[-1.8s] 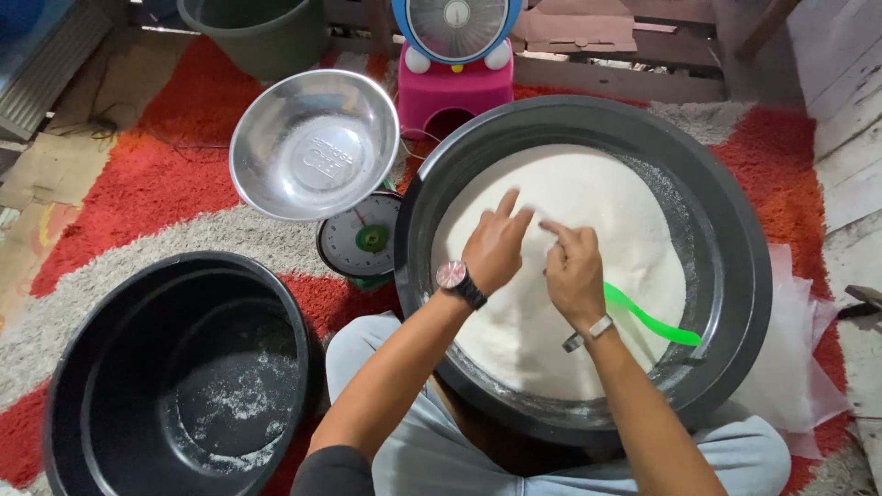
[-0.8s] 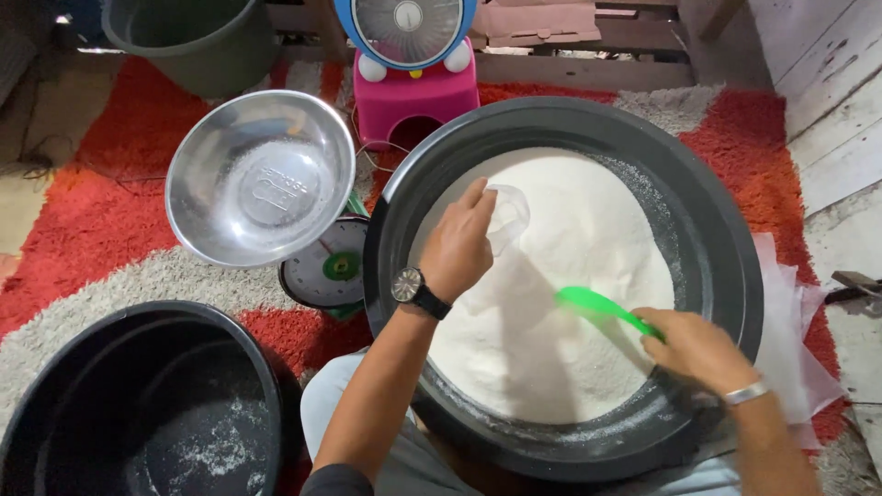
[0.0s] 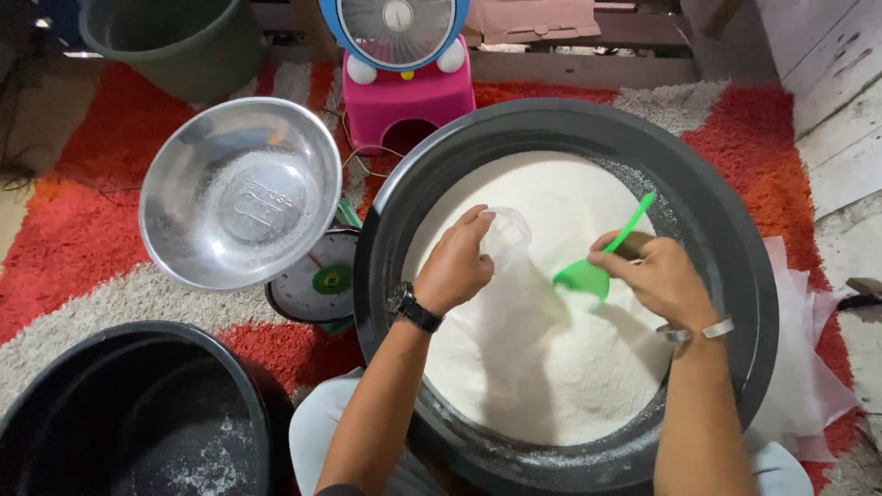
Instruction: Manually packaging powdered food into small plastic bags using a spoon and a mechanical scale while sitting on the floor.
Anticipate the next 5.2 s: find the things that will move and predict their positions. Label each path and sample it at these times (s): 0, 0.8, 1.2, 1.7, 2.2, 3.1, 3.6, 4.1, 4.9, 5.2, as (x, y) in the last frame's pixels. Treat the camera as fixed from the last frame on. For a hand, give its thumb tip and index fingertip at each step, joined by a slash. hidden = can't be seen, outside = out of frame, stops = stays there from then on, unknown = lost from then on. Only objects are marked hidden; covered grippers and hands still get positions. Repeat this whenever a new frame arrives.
green plastic spoon: (612, 248) (640, 225) (614, 209) (617, 214) (614, 220) (610, 223) (604, 229) (586, 248) (601, 222) (626, 211)
small clear plastic bag: (507, 256) (512, 261) (511, 264) (514, 268) (514, 267) (515, 267) (515, 266) (516, 264) (524, 252) (519, 253)
left hand: (480, 260)/(494, 212) (486, 272)/(497, 230) (492, 273)/(508, 240) (493, 274)/(505, 240) (493, 269)/(507, 237) (497, 273)/(508, 230) (496, 272)/(507, 225) (499, 273)/(505, 222) (501, 269)/(507, 214) (499, 269)/(504, 214)
right hand: (598, 259)/(601, 252) (630, 217)/(635, 221) (607, 202)/(612, 204) (598, 209)/(609, 211) (588, 217)/(603, 219) (583, 222)/(599, 223) (572, 230)/(594, 227) (556, 238)/(579, 231) (586, 218)/(595, 224) (623, 200)/(631, 209)

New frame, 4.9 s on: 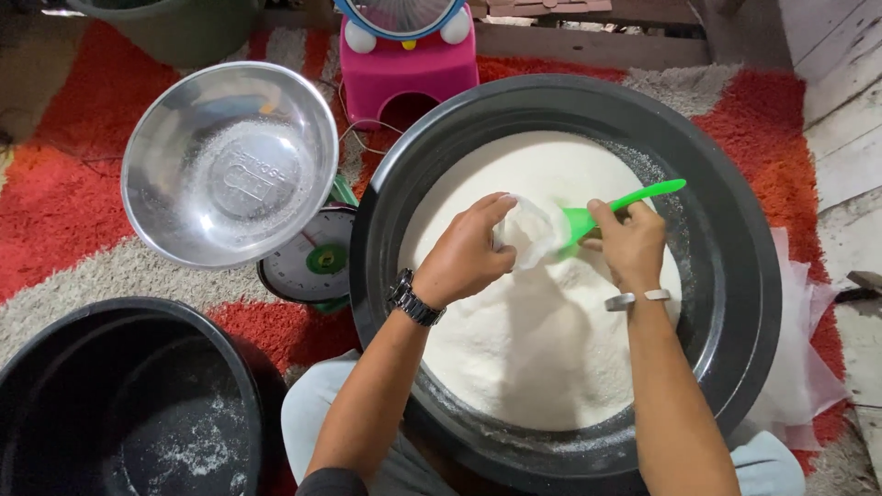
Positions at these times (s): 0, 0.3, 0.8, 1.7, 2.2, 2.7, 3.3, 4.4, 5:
green plastic spoon: (612, 207) (641, 195) (644, 200) (617, 216) (601, 239) (661, 191) (614, 203) (618, 214) (614, 220)
small clear plastic bag: (532, 237) (525, 237) (517, 241) (516, 241) (515, 241) (520, 235) (520, 235) (505, 241) (506, 241)
right hand: (595, 204)/(603, 210) (635, 185)/(643, 194) (625, 191)/(635, 197) (580, 212)/(603, 210) (562, 221)/(590, 218) (631, 178)/(649, 186) (596, 195)/(605, 205) (585, 209)/(600, 212) (572, 217)/(594, 219)

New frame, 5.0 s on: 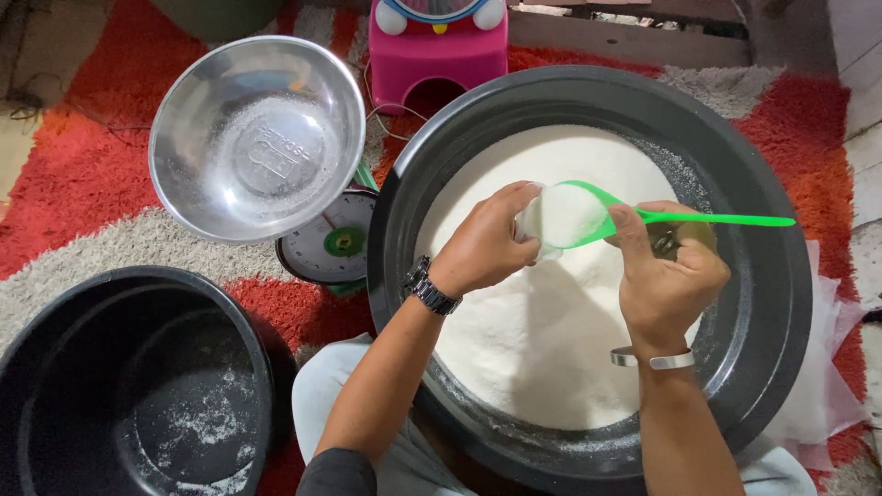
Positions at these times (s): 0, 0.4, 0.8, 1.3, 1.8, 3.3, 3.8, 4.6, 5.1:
green plastic spoon: (659, 216) (642, 239) (725, 224) (627, 208) (667, 195) (689, 206) (679, 216) (661, 250) (686, 187)
small clear plastic bag: (539, 231) (539, 229) (551, 221) (563, 224) (548, 218) (543, 226) (538, 228) (539, 224) (560, 204)
left hand: (527, 246)/(541, 197) (530, 244)/(539, 190) (532, 236)/(539, 172) (545, 243)/(558, 178) (533, 236)/(545, 177) (536, 248)/(545, 187) (533, 248)/(541, 189) (531, 240)/(543, 186) (551, 222)/(559, 154)
right hand: (613, 211)/(637, 214) (595, 219)/(631, 218) (679, 193)/(703, 205) (607, 209)/(619, 220) (659, 184)/(666, 195) (655, 197)/(669, 207) (629, 209)/(653, 220) (607, 233)/(643, 223) (655, 184)/(673, 195)

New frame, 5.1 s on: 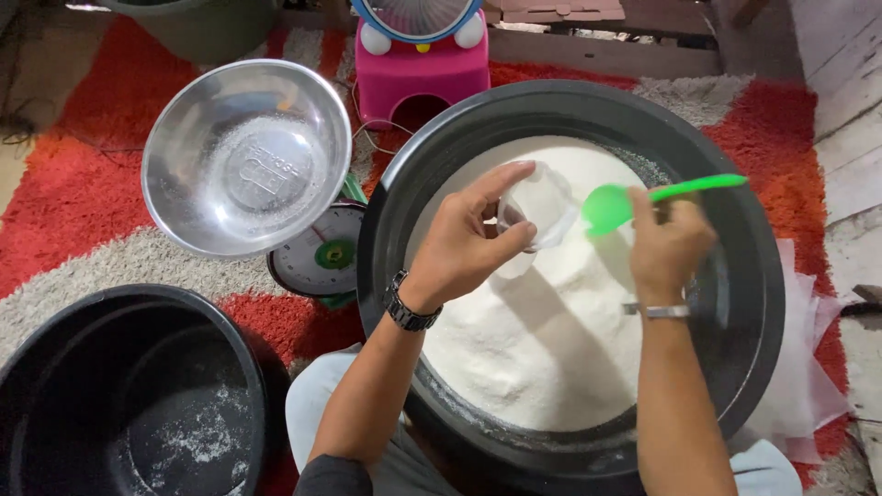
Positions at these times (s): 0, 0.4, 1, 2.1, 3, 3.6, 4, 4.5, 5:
green plastic spoon: (659, 194) (605, 213) (709, 176) (696, 160) (699, 158) (694, 160) (675, 179) (732, 192) (626, 240)
left hand: (527, 231)/(533, 167) (539, 238)/(543, 168) (534, 240)/(542, 173) (535, 243)/(541, 179) (534, 244)/(541, 180) (533, 244)/(540, 175) (529, 242)/(536, 188) (530, 244)/(536, 180) (539, 243)/(539, 175)
right hand: (630, 192)/(647, 202) (588, 211)/(595, 218) (714, 164)/(714, 176) (664, 156)/(683, 163) (652, 155)/(676, 167) (640, 160)/(668, 169) (621, 180)/(652, 176) (702, 182)/(718, 193) (609, 239)/(614, 248)

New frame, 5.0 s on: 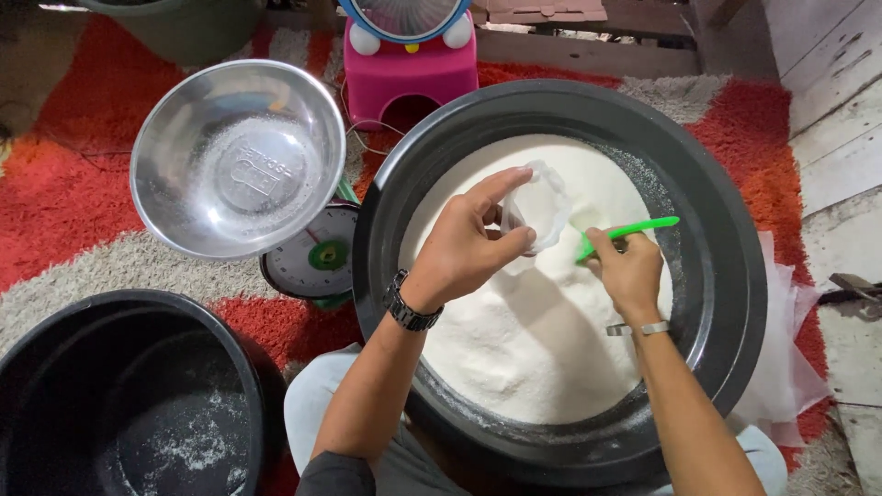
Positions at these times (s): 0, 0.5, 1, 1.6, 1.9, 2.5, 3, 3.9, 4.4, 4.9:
green plastic spoon: (612, 234) (638, 223) (694, 157) (674, 161) (670, 163) (671, 165) (668, 163) (658, 162) (653, 166) (629, 189)
right hand: (596, 234)/(601, 242) (637, 211)/(640, 223) (689, 145)/(689, 156) (649, 155)/(659, 161) (638, 160)/(651, 168) (633, 164)/(646, 169) (627, 162)/(641, 169) (615, 167)/(626, 173) (608, 169)/(624, 178) (580, 196)/(607, 181)

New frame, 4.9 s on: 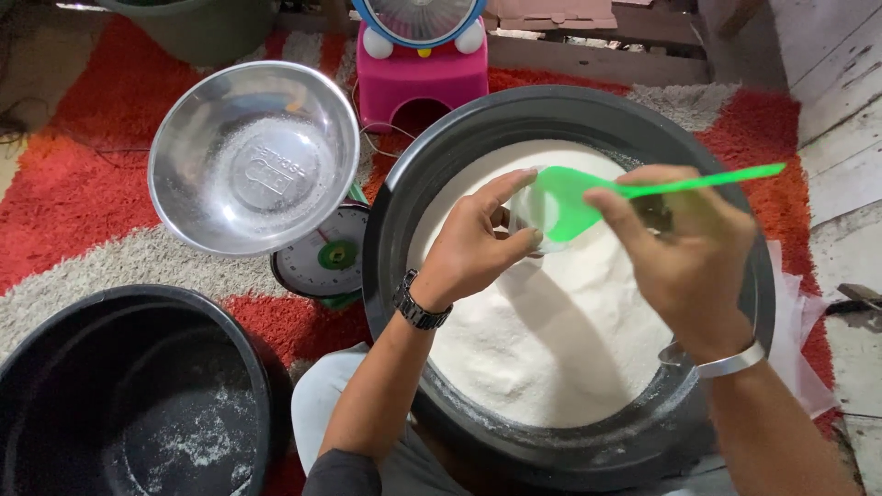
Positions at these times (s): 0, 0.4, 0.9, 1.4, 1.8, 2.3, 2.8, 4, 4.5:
green plastic spoon: (645, 190) (735, 205) (609, 234) (649, 218) (719, 153) (674, 164) (675, 166) (664, 168) (657, 181)
right hand: (595, 196)/(622, 182) (697, 194)/(718, 200) (593, 231)/(599, 240) (650, 207)/(652, 220) (712, 143)/(715, 152) (642, 162)/(653, 171) (634, 167)/(644, 174) (622, 175)/(635, 177) (607, 189)/(634, 182)

